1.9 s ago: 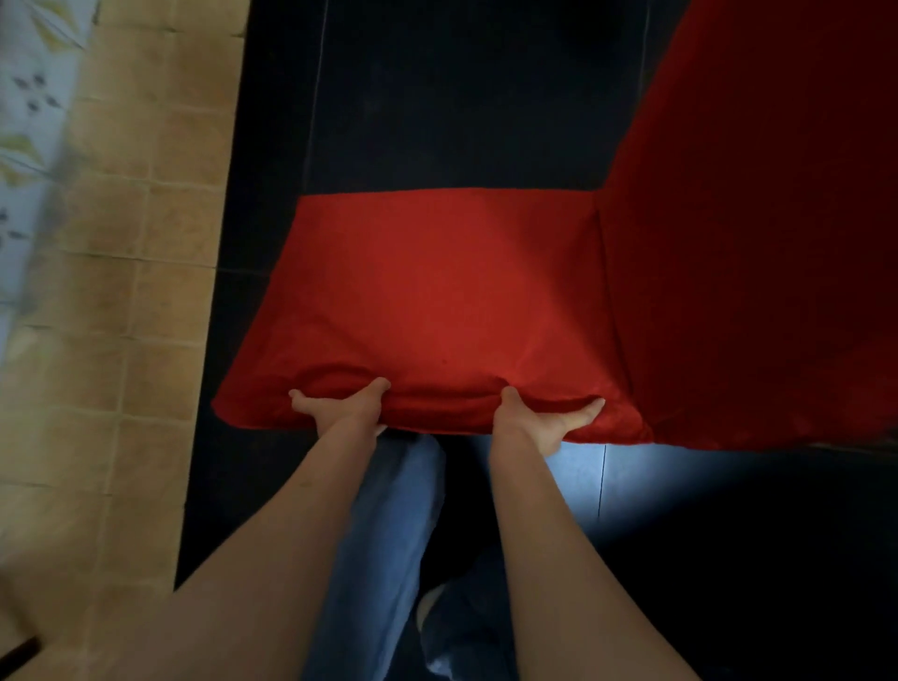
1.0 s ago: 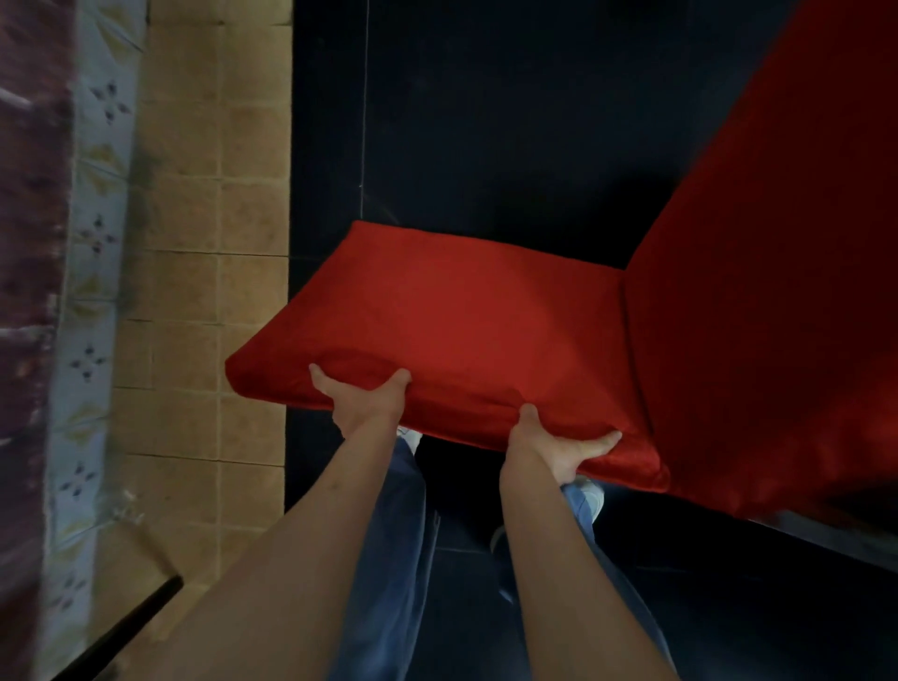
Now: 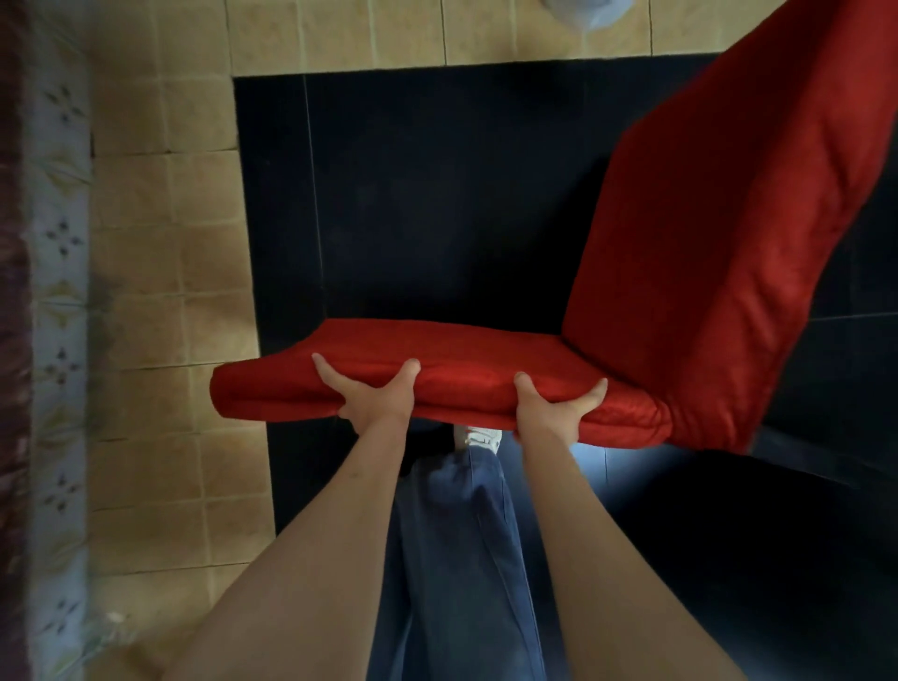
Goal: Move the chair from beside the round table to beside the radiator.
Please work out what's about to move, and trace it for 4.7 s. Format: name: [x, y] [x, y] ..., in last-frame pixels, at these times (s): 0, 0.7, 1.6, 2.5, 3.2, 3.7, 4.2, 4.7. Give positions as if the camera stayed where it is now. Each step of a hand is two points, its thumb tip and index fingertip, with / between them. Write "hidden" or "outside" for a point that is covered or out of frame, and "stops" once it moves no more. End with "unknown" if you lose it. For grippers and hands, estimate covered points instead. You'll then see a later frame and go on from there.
red fabric-covered chair: [610, 351] [611, 315] [565, 315] [544, 327] [557, 326] [601, 304] [728, 267] outside
left hand: [416, 360]/[313, 357] [419, 330]/[313, 332] [318, 372]/[298, 325] [317, 375]/[298, 326] [298, 403]/[281, 321] [283, 368]/[218, 257] [258, 341]/[231, 276] [432, 400]/[342, 215]
right hand: [515, 372]/[602, 380] [521, 342]/[601, 349] [372, 393]/[392, 320] [369, 378]/[387, 330] [376, 373]/[396, 330] [398, 347]/[416, 300] [474, 361]/[489, 298] [699, 380]/[692, 290]

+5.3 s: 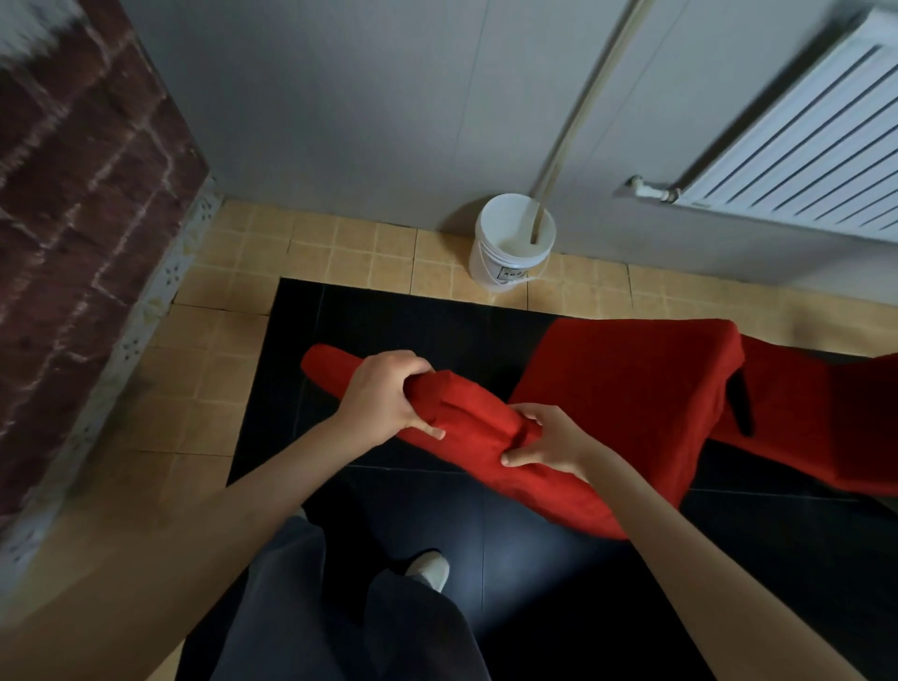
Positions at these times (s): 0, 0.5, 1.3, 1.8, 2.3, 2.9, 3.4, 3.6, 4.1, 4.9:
red fabric-covered chair: [561, 428] [602, 437] [637, 459] [715, 482] [798, 544] [806, 560] [710, 544] [659, 548] [498, 493] [384, 400]
left hand: [448, 437]/[434, 385] [528, 470]/[513, 404] [492, 419]/[492, 384] [652, 444]/[657, 390] [671, 479]/[681, 394] [717, 536]/[692, 453] [602, 514]/[583, 426] [552, 518]/[538, 428] [422, 464]/[434, 379] [327, 393]/[314, 316]
right hand: [501, 466]/[493, 417] [541, 487]/[554, 448] [611, 495]/[626, 458] [744, 563]/[766, 491] outside outside outside/[881, 657] outside/[822, 662] [528, 650]/[596, 605] [455, 494]/[532, 466]

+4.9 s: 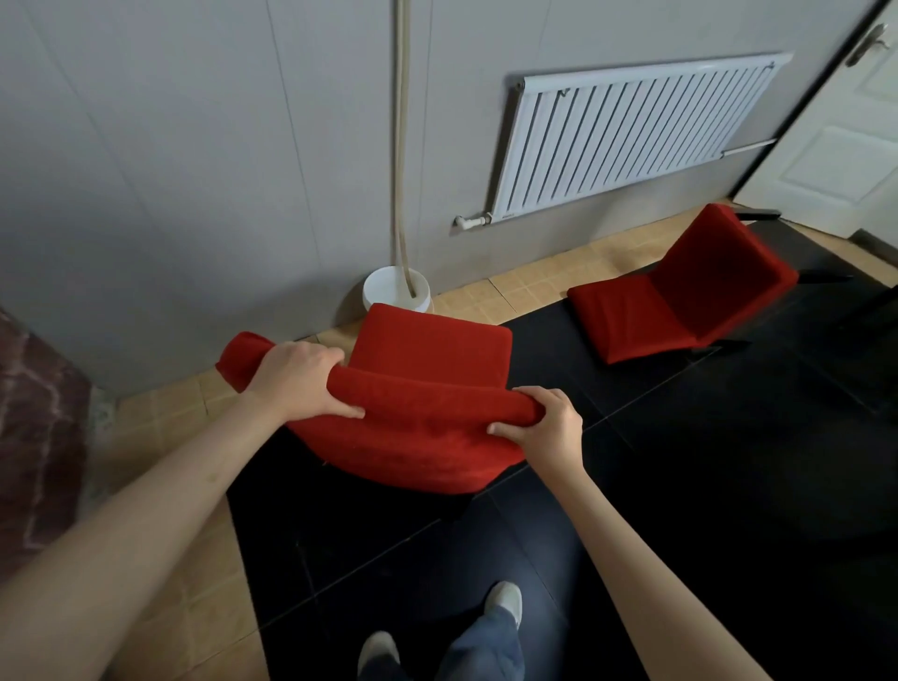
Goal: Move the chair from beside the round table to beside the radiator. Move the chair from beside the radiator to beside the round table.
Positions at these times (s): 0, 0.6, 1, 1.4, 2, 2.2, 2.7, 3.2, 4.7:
red fabric-covered chair: [407, 400] [388, 407] [388, 407] [388, 407] [388, 407] [388, 407] [388, 407] [388, 407] hidden
left hand: [370, 417]/[335, 377] [466, 396]/[460, 341] [595, 369]/[587, 326] [712, 347]/[701, 315] [737, 282]/[730, 272] [743, 261]/[738, 253] [778, 232]/[770, 227] [750, 226]/[738, 223] [650, 336]/[639, 333]
right hand: [481, 423]/[510, 388] [526, 470]/[581, 388] [627, 452]/[686, 393] [755, 406]/[793, 389] [791, 328]/[809, 323] [793, 305]/[809, 304] [815, 262]/[823, 261] [780, 255]/[781, 252] [670, 329]/[671, 324]

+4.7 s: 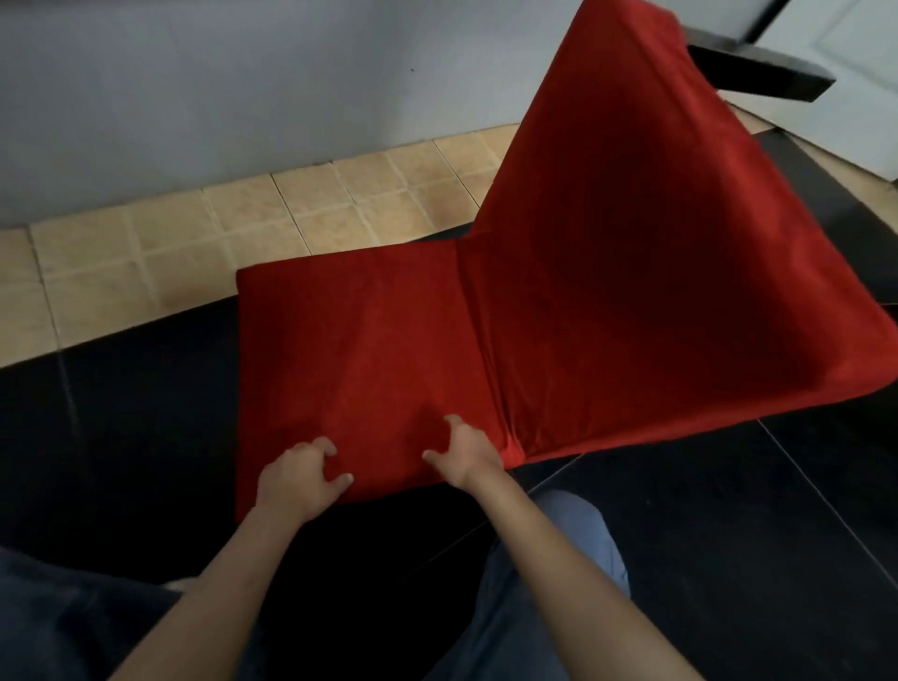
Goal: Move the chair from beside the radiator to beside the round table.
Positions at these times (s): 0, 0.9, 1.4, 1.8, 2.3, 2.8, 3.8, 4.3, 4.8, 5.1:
red fabric-covered chair: [540, 302] [540, 302] [540, 302] [540, 302] [540, 302] [477, 345] [474, 348] [462, 361] [435, 289] [386, 207]
left hand: [352, 472]/[336, 449] [379, 467]/[353, 441] [386, 461]/[361, 434] [384, 458]/[323, 442] [366, 467]/[305, 508] [381, 447]/[303, 491] [378, 436]/[299, 503] [366, 435]/[297, 504] [335, 403]/[250, 482] [299, 384]/[185, 467]
right hand: [423, 451]/[448, 417] [430, 449]/[448, 421] [433, 454]/[454, 425] [434, 454]/[496, 431] [439, 448]/[511, 435] [429, 436]/[513, 459] [431, 435]/[515, 460] [431, 429]/[508, 460] [410, 401]/[497, 438] [382, 385]/[479, 426]

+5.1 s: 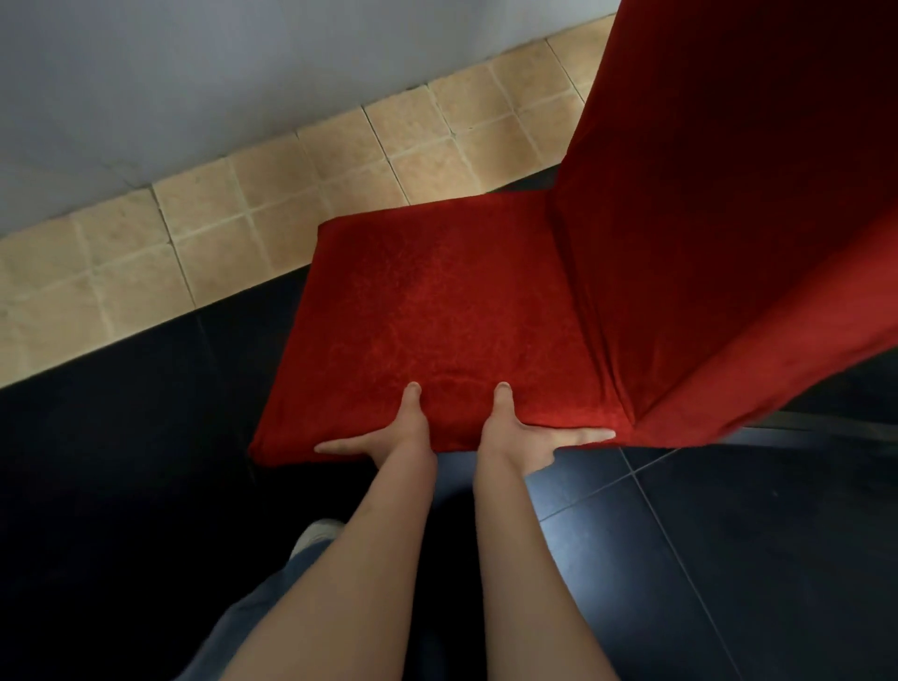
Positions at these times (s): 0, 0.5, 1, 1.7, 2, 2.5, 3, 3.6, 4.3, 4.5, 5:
red fabric-covered chair: [596, 295] [521, 344] [405, 367] [367, 238] [374, 212] [375, 203] [305, 170] [252, 167] [258, 179] [269, 183] [263, 192]
left hand: [415, 375]/[319, 450] [313, 410]/[170, 495] [171, 436]/outside [161, 264]/outside [166, 253]/outside [128, 246]/outside outside outside outside outside outside
right hand: [502, 383]/[609, 436] [415, 426]/[540, 503] [289, 452]/[397, 547] [288, 281]/[430, 332] [289, 258]/[433, 320] [246, 282]/[425, 305] [73, 326]/[183, 227] [36, 361]/[125, 231] [75, 375]/[138, 227] [85, 365]/[158, 240] [85, 353]/[162, 267]

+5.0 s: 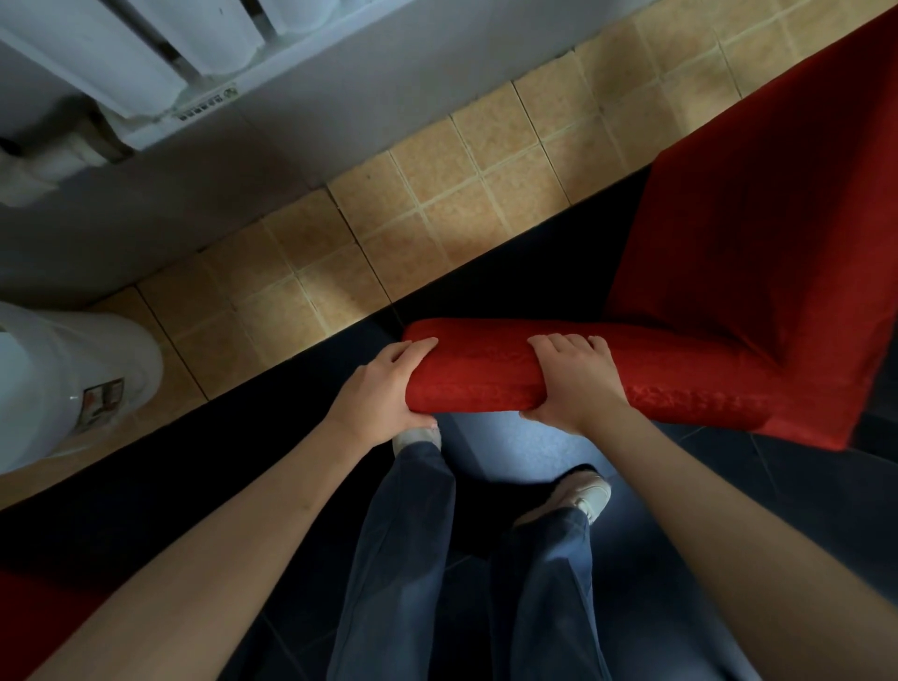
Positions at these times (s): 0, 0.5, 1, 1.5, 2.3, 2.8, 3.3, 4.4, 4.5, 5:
red fabric-covered chair: [695, 334] [718, 332] [782, 305] outside outside hidden hidden hidden hidden hidden
left hand: [438, 424]/[433, 335] [437, 410]/[437, 337] [451, 376]/[447, 306] [559, 356]/[577, 261] unknown
right hand: [514, 409]/[528, 339] [533, 396]/[546, 362] [550, 380]/[578, 328] [669, 378]/[706, 320] outside outside outside unknown

